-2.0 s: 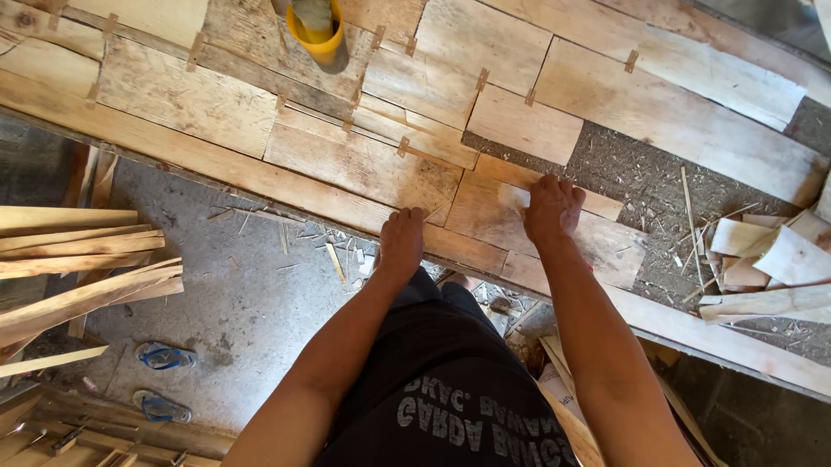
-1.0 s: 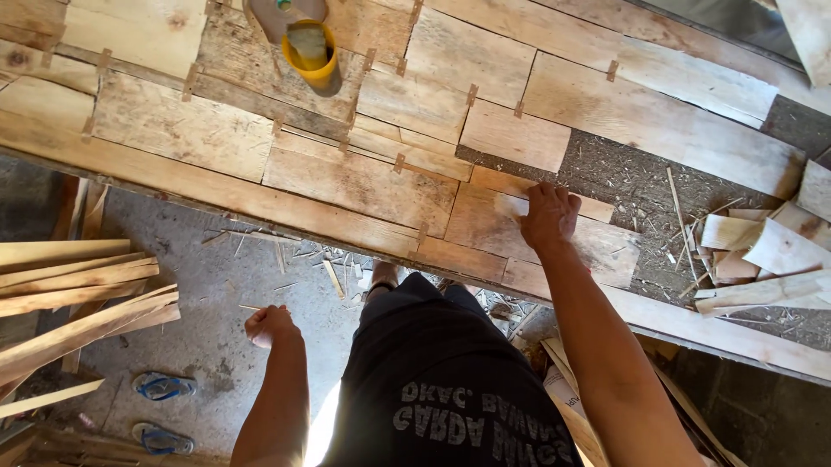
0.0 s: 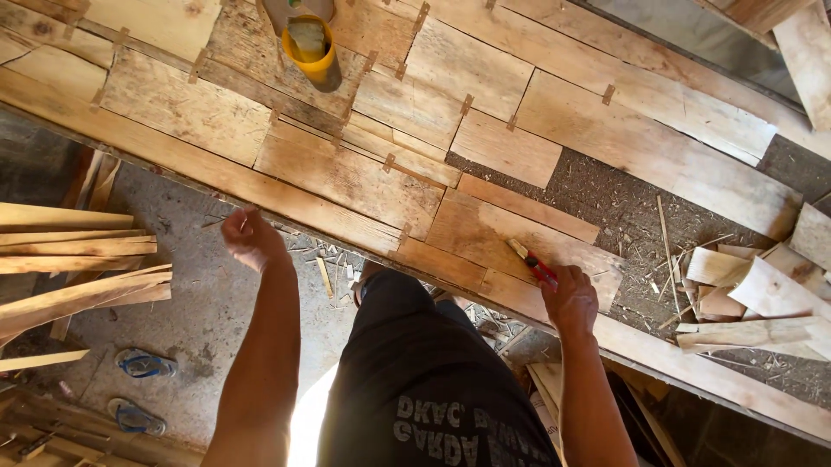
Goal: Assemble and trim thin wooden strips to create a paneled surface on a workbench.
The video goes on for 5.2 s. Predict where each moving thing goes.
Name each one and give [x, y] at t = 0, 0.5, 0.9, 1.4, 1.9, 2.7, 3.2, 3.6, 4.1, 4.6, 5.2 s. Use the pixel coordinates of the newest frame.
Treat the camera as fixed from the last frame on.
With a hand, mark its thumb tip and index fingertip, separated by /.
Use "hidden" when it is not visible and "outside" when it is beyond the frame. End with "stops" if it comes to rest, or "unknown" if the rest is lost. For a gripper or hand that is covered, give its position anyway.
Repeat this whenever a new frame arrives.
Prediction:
red utility knife: [535, 266] [513, 249] [403, 226] [302, 109] [279, 104] [332, 175] [337, 181] [340, 185] [344, 191] stops
strip of brown paper tape: hidden hidden hidden [264, 84] [266, 104] [262, 132] [285, 140] [293, 144] [313, 159] hidden hidden
left hand: [249, 208]/[245, 212] [272, 72]/[263, 67] [283, 59]/[274, 57] [266, 91]/[272, 78] [266, 116]/[276, 92] [259, 124]/[251, 96] [289, 138]/[282, 118] [275, 139]/[272, 135] [300, 151]/[298, 145] [332, 143]/[340, 124] [346, 134]/[355, 105]
right hand: [543, 284]/[555, 272] [504, 273]/[519, 268] [400, 242]/[408, 235] [318, 127]/[323, 112] [314, 122]/[302, 104] [345, 188]/[353, 183] [291, 142]/[292, 143] [307, 149]/[310, 157] [337, 161]/[337, 159] [374, 165]/[371, 121] [370, 167]/[372, 120]

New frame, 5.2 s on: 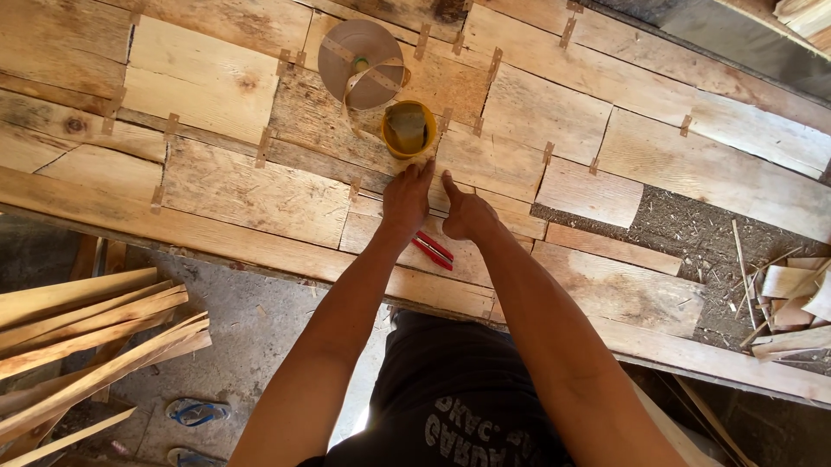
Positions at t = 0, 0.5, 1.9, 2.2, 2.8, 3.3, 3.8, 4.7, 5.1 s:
strip of brown paper tape: hidden hidden hidden hidden hidden [426, 186] [404, 151] [386, 137] [380, 129]
left hand: [422, 188]/[431, 157] [426, 187]/[431, 173] [436, 198]/[431, 164] [435, 198]/[434, 164] [416, 209]/[422, 184] [420, 192]/[419, 186] [400, 155]/[383, 126] [371, 133]/[371, 128] [373, 139]/[360, 113]
right hand: [458, 225]/[449, 170] [460, 225]/[450, 170] [458, 226]/[449, 170] [457, 225]/[450, 169] [458, 217]/[446, 169] [436, 184]/[436, 178] [416, 149]/[419, 138] [401, 135]/[401, 132] [401, 133]/[405, 132]

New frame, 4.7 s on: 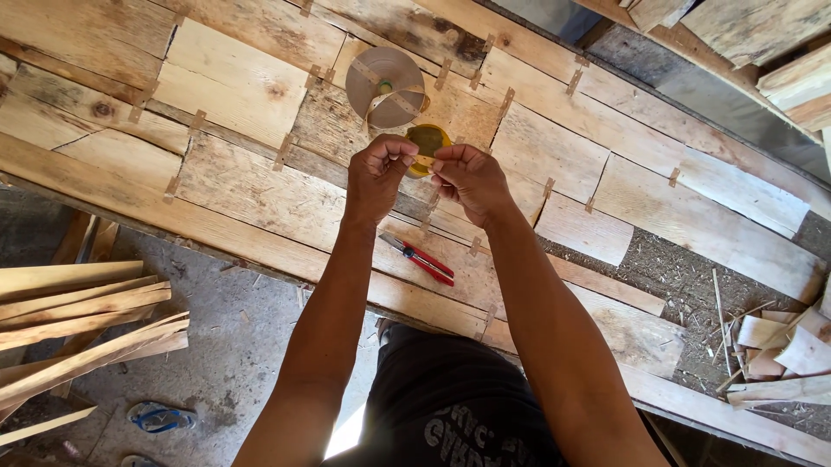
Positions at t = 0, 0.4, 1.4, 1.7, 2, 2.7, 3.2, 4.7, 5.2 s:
strip of brown paper tape: [425, 160] [417, 151] [421, 138] [426, 152] [438, 160] [427, 158] [422, 145] [515, 309] [550, 327]
left hand: [413, 155]/[414, 150] [408, 159]/[401, 135] [422, 148]/[397, 141] [425, 147]/[396, 135] [425, 143]/[397, 141] [417, 148]/[401, 123] [413, 141]/[400, 120] [509, 315]/[505, 268] [552, 341]/[552, 289]
right hand: [438, 160]/[437, 157] [437, 157]/[439, 157] [441, 157]/[446, 159] [433, 156]/[438, 161] [448, 169]/[455, 172] [441, 167]/[448, 170] [422, 151]/[435, 126] [524, 315]/[520, 309] [555, 337]/[552, 327]

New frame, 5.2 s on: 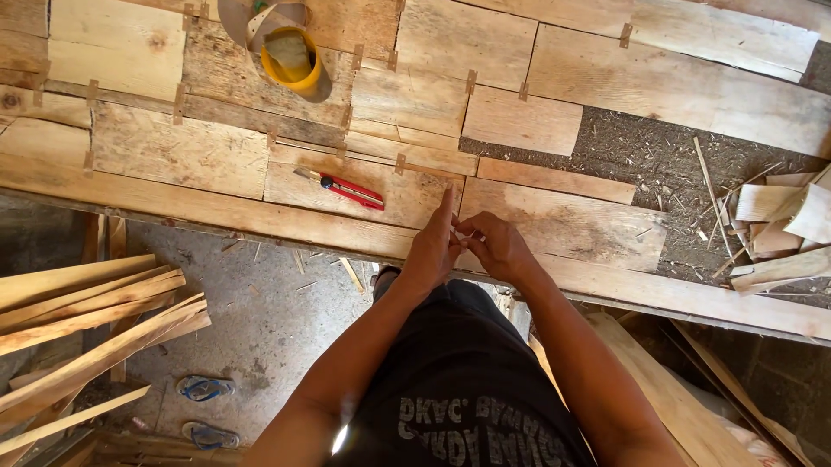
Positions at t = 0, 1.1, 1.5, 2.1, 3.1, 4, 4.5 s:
strip of brown paper tape: [458, 230] [480, 179] stops
left hand: [466, 245]/[447, 186] [485, 187]/[484, 196] [481, 183]/[480, 201] [478, 182]/[480, 198] [478, 182]/[479, 199] [474, 183]/[479, 201] [441, 171]/[468, 193]
right hand: [466, 240]/[464, 230] [491, 168]/[495, 169] [484, 164]/[490, 166] [482, 165]/[490, 168] [480, 167]/[491, 167] [476, 171]/[498, 161] [475, 184]/[493, 163]

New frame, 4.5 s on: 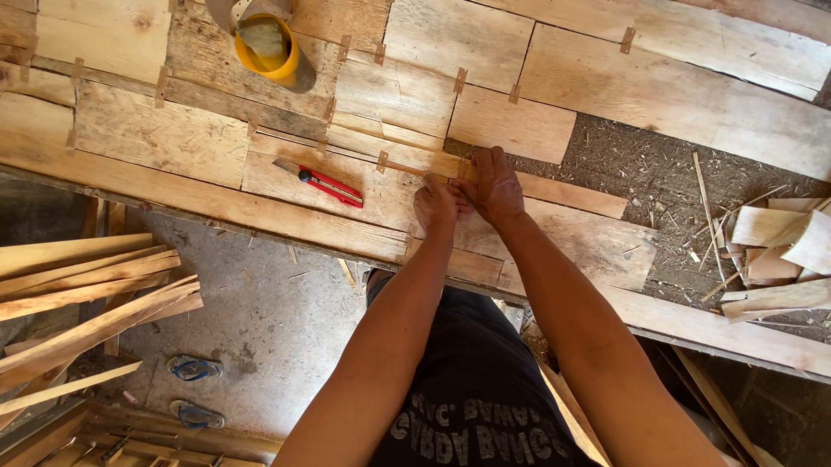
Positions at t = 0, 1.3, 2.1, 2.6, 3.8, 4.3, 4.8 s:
left hand: [423, 167]/[453, 191] [457, 255]/[454, 232] [462, 258]/[453, 227] [462, 258]/[453, 229] [487, 220]/[474, 177] [504, 231]/[477, 168] [498, 225]/[477, 174]
right hand: [458, 183]/[477, 162] [454, 185]/[471, 164] [452, 191]/[475, 164] [458, 185]/[478, 159] [550, 216]/[589, 192] [541, 220]/[587, 195] [542, 216]/[587, 192]

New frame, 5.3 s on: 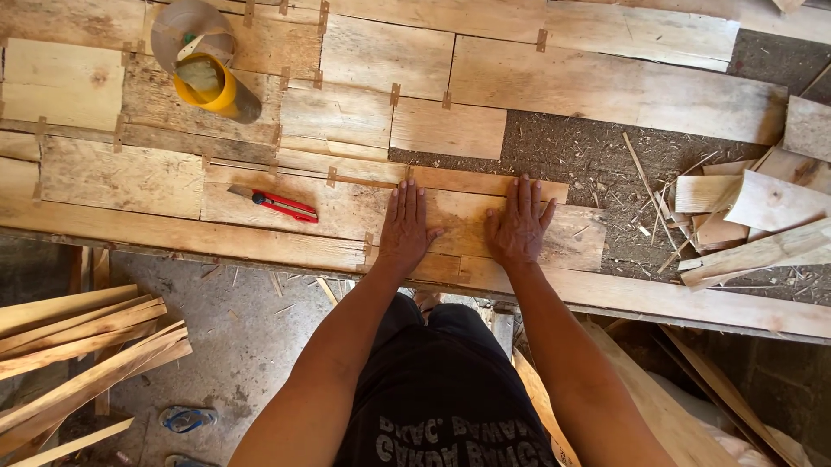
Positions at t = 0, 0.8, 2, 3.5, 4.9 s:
long narrow veneer scrap: [756, 254] [756, 254] [756, 254] [727, 250] [648, 168]
left hand: [444, 228]/[419, 186] [439, 243]/[426, 219] [460, 224]/[464, 191] [451, 218]/[451, 202] [453, 223]/[456, 210]
right hand: [491, 209]/[516, 181] [491, 208]/[515, 183] [506, 282]/[536, 258] [707, 264]/[741, 279] [639, 203]/[643, 200]

